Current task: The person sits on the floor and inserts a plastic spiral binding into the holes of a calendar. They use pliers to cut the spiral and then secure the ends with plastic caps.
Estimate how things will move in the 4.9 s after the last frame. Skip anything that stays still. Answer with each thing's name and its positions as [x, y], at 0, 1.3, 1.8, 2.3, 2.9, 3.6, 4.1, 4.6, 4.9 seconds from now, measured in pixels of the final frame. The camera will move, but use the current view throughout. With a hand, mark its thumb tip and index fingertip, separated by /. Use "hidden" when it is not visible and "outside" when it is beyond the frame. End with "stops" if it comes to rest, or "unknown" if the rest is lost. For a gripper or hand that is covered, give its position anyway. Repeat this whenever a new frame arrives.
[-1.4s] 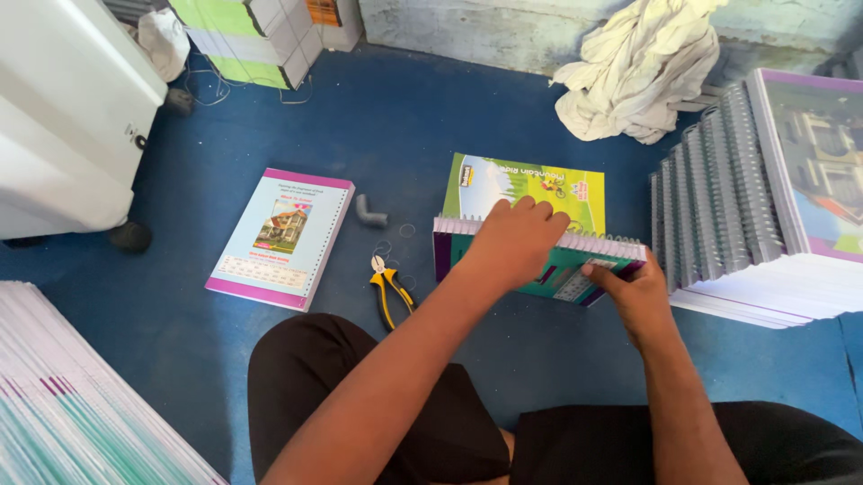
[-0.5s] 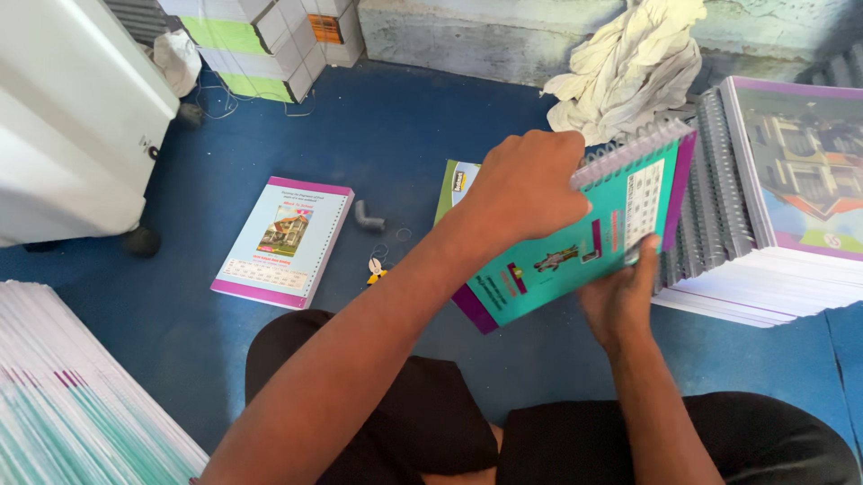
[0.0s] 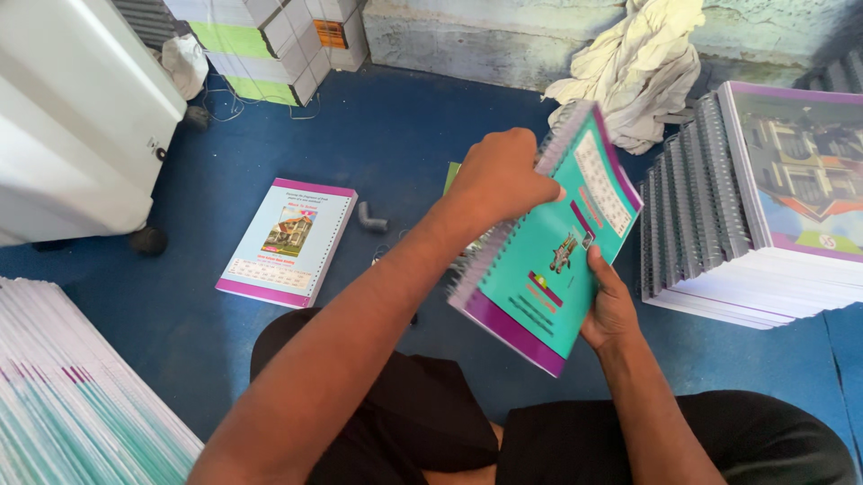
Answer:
teal and purple spiral-bound book: [550, 242] [496, 274] [500, 267] [507, 265] [504, 264] [508, 260] stops
left hand: [555, 190]/[525, 170] [466, 250]/[484, 233] [479, 246]/[481, 234] [464, 247]/[468, 223] [446, 251]/[437, 227] [451, 248]/[438, 231] [473, 254]/[474, 219] [601, 256]/[613, 221] [602, 250]/[609, 223]
right hand: [594, 248]/[569, 240] [603, 244]/[565, 254] [565, 265]/[574, 250] [564, 270]/[576, 252] [558, 266]/[572, 250] [559, 265]/[570, 253] [562, 274]/[573, 254] [618, 257]/[618, 234] [613, 250]/[605, 241]

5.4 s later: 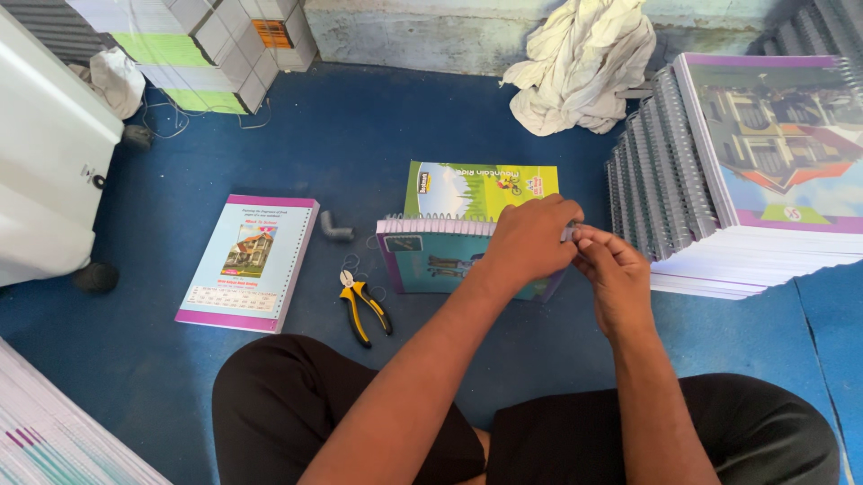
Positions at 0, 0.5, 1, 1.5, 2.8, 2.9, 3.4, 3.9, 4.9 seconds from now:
left hand: [574, 242]/[576, 222] [572, 241]/[573, 224] [572, 238]/[566, 222] [568, 235]/[563, 226] [570, 235]/[573, 216] [572, 234]/[576, 213] [570, 237]/[570, 221] [568, 238]/[568, 222] [414, 254]/[397, 221]
right hand: [588, 240]/[577, 231] [585, 236]/[576, 240] [584, 235]/[576, 243] [586, 230]/[577, 233] [594, 224]/[584, 226] [594, 222]/[585, 227] [589, 220]/[583, 232] [591, 222]/[583, 224] [546, 260]/[560, 229]

